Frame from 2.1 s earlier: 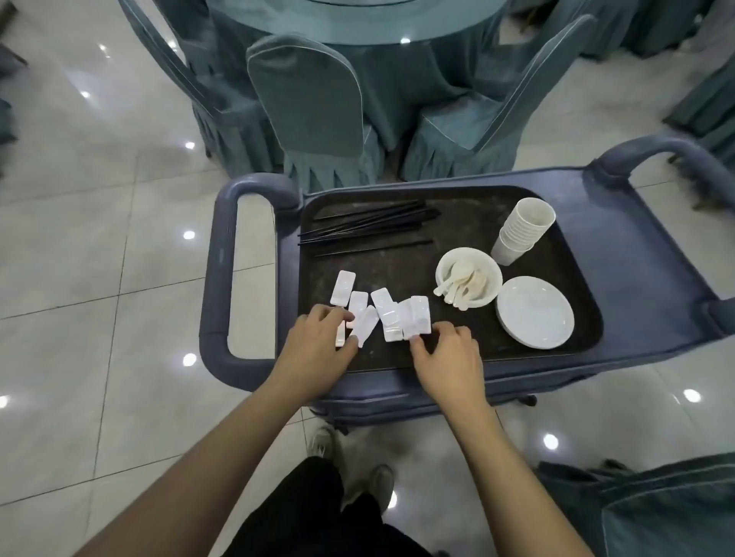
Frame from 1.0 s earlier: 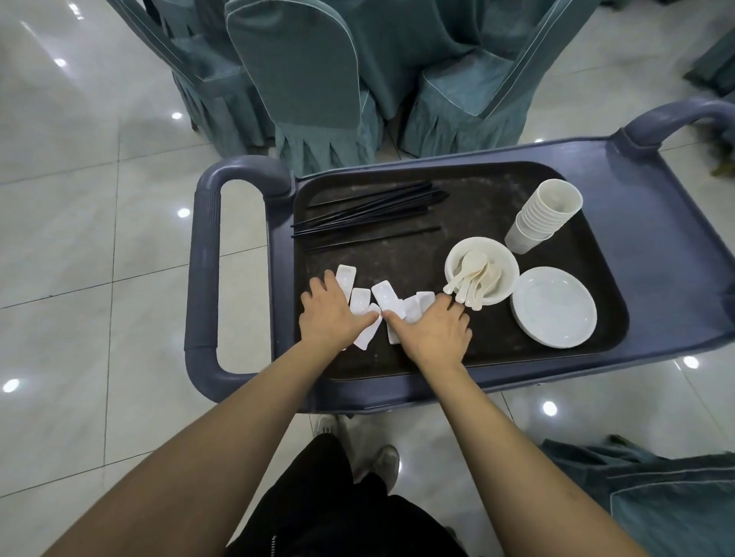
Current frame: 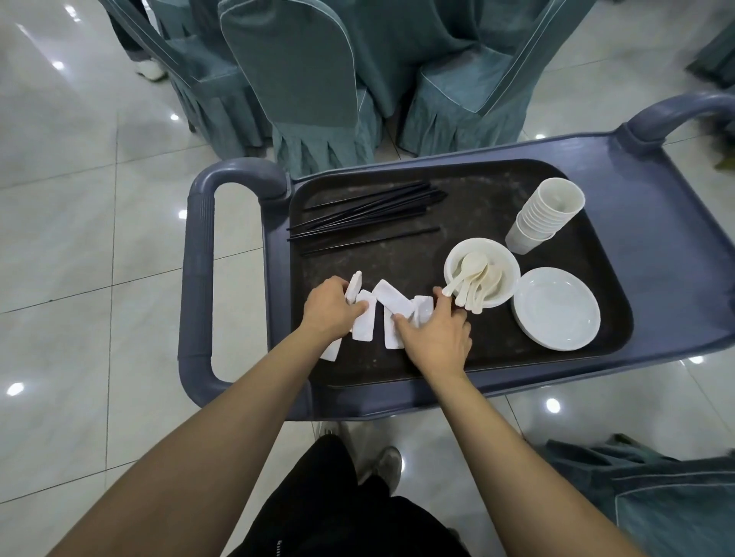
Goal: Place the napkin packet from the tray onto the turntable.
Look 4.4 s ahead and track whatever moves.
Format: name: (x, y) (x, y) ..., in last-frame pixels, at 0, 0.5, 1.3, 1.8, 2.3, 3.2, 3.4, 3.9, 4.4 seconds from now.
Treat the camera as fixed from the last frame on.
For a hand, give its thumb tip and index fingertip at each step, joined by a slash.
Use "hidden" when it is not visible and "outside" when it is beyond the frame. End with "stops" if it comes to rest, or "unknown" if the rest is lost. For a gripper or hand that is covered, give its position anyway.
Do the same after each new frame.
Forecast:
bunch of small white packets: (358, 309) (360, 306) (349, 310) (337, 332) (344, 333) (357, 328) (359, 328) (363, 326) (362, 320)
left hand: (364, 302)/(346, 290) (367, 302)/(350, 291) (354, 296)/(340, 283) (340, 324)/(324, 311) (358, 325)/(324, 311) (373, 356)/(330, 313) (373, 358)/(331, 313) (366, 349)/(344, 319) (362, 340)/(344, 320)
right hand: (398, 314)/(435, 292) (401, 323)/(408, 300) (403, 337)/(421, 320) (380, 331)/(446, 309) (384, 330)/(437, 306) (385, 335)/(423, 313) (388, 337)/(424, 316) (388, 341)/(425, 316) (395, 338)/(421, 315)

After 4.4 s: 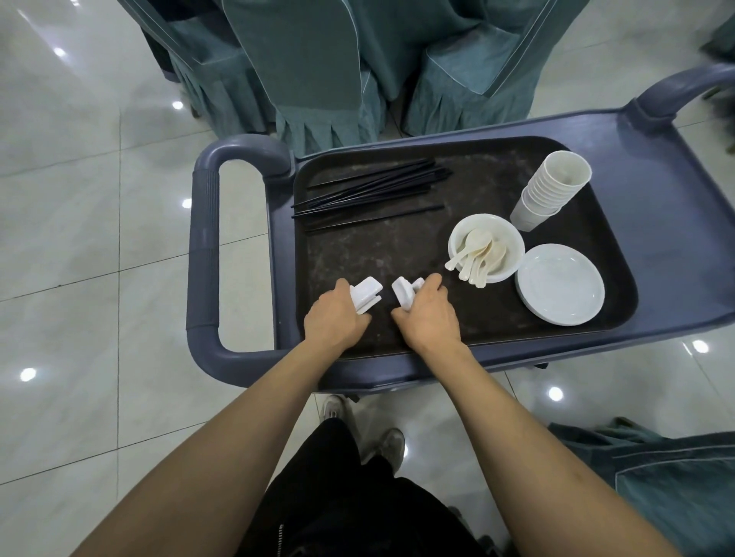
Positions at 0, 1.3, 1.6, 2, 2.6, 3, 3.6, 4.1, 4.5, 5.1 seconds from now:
bunch of small white packets: (365, 295) (394, 310) (420, 353) (488, 474) outside outside outside outside hidden hidden
bunch of small white packets: (405, 292) (446, 320) (481, 384) (551, 554) outside outside hidden hidden hidden hidden
left hand: (365, 314)/(348, 295) (389, 331)/(379, 308) (412, 376)/(407, 348) (468, 496)/(471, 464) outside outside outside outside outside outside
right hand: (398, 313)/(424, 290) (426, 336)/(460, 327) (457, 396)/(499, 399) (517, 553)/outside outside outside unknown

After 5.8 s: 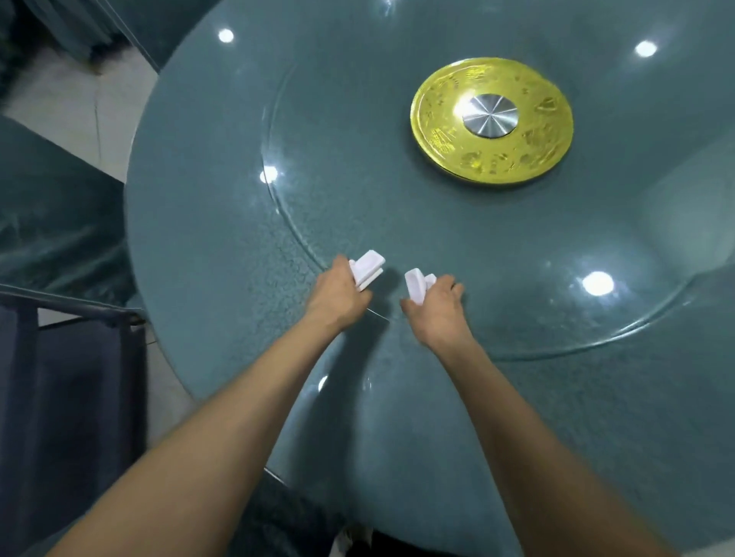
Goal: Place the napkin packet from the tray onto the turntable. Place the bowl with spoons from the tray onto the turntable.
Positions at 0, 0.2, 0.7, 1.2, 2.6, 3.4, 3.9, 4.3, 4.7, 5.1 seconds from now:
bunch of small white packets: (366, 269) (367, 255) (373, 231) (379, 227) (366, 217) (366, 217) (366, 217) (366, 217) (366, 217) hidden
bunch of small white packets: (418, 285) (414, 271) (402, 248) (397, 246) (389, 249) (383, 244) (383, 244) (383, 244) (383, 244) hidden
left hand: (362, 290)/(348, 272) (363, 273)/(348, 256) (358, 244)/(349, 224) (380, 251)/(350, 218) (366, 240)/(353, 207) (323, 259)/(310, 233) (211, 328)/(196, 309) (82, 449)/(68, 430) outside outside
right hand: (405, 297)/(436, 284) (403, 279)/(436, 268) (389, 253)/(426, 244) (388, 250)/(422, 242) (408, 254)/(419, 239) (361, 257)/(367, 244) (256, 312)/(260, 293) (152, 393)/(156, 373) outside outside

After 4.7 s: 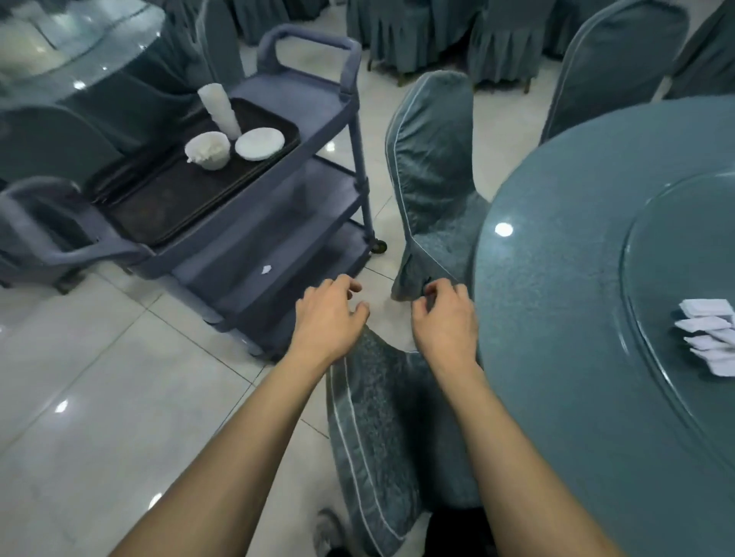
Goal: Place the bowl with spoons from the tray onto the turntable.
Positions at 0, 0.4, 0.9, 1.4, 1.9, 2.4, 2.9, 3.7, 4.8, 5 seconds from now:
white bowl with spoons: (208, 150) (208, 150) (208, 150) (208, 150) (208, 150) (208, 150) (208, 150) (210, 147) (259, 122) (287, 122)
left hand: (365, 300)/(357, 285) (242, 332)/(240, 319) (167, 320)/(169, 309) (167, 244)/(167, 238) (176, 193)/(177, 191) (176, 153)/(177, 153) (181, 142)/(179, 140) (185, 138)/(186, 139) (235, 115)/(234, 108) (263, 114)/(264, 106)
right hand: (423, 297)/(429, 290) (301, 314)/(310, 306) (226, 289)/(234, 285) (220, 222)/(222, 219) (225, 180)/(226, 177) (218, 146)/(222, 145) (221, 134)/(229, 134) (224, 138)/(228, 140) (272, 112)/(277, 116) (304, 117)/(306, 118)

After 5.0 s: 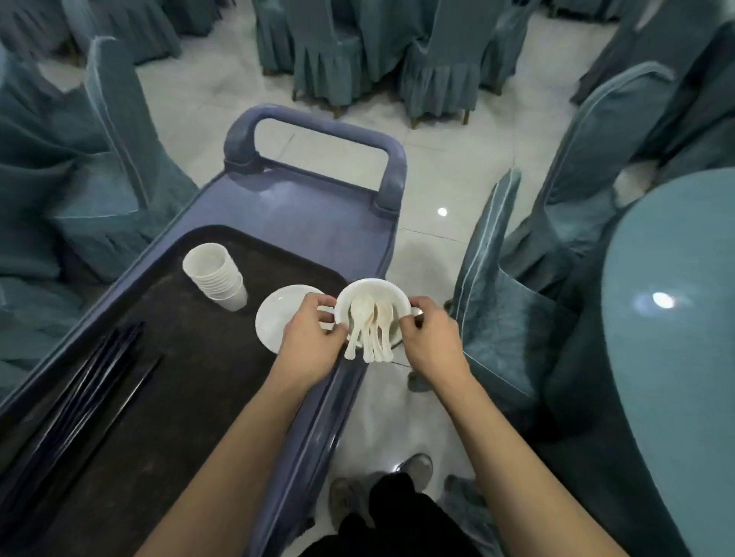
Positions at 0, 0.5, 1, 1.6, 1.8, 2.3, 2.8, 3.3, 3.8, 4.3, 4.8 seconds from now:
white bowl with spoons: (372, 315) (494, 305) (627, 329) (732, 363) outside outside outside outside outside outside outside
left hand: (343, 322)/(336, 304) (475, 300)/(474, 282) (614, 316)/(614, 300) (725, 337)/(729, 323) outside outside outside outside outside outside outside
right hand: (410, 313)/(403, 305) (542, 312)/(533, 303) (675, 349)/(667, 338) outside outside outside outside outside outside outside outside

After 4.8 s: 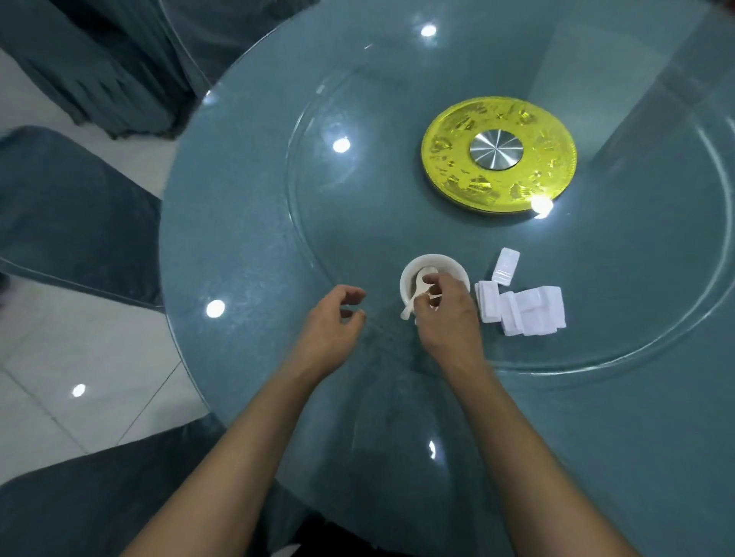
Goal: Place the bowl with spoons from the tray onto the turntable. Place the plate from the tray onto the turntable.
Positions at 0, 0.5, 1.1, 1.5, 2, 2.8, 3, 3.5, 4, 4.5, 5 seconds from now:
left hand: (360, 311)/(364, 296) (308, 340)/(310, 326) (189, 445)/(195, 427) outside outside outside outside outside outside outside outside
right hand: (424, 296)/(423, 281) (358, 313)/(354, 301) (247, 394)/(242, 381) (139, 524)/(133, 508) outside outside outside outside outside outside outside

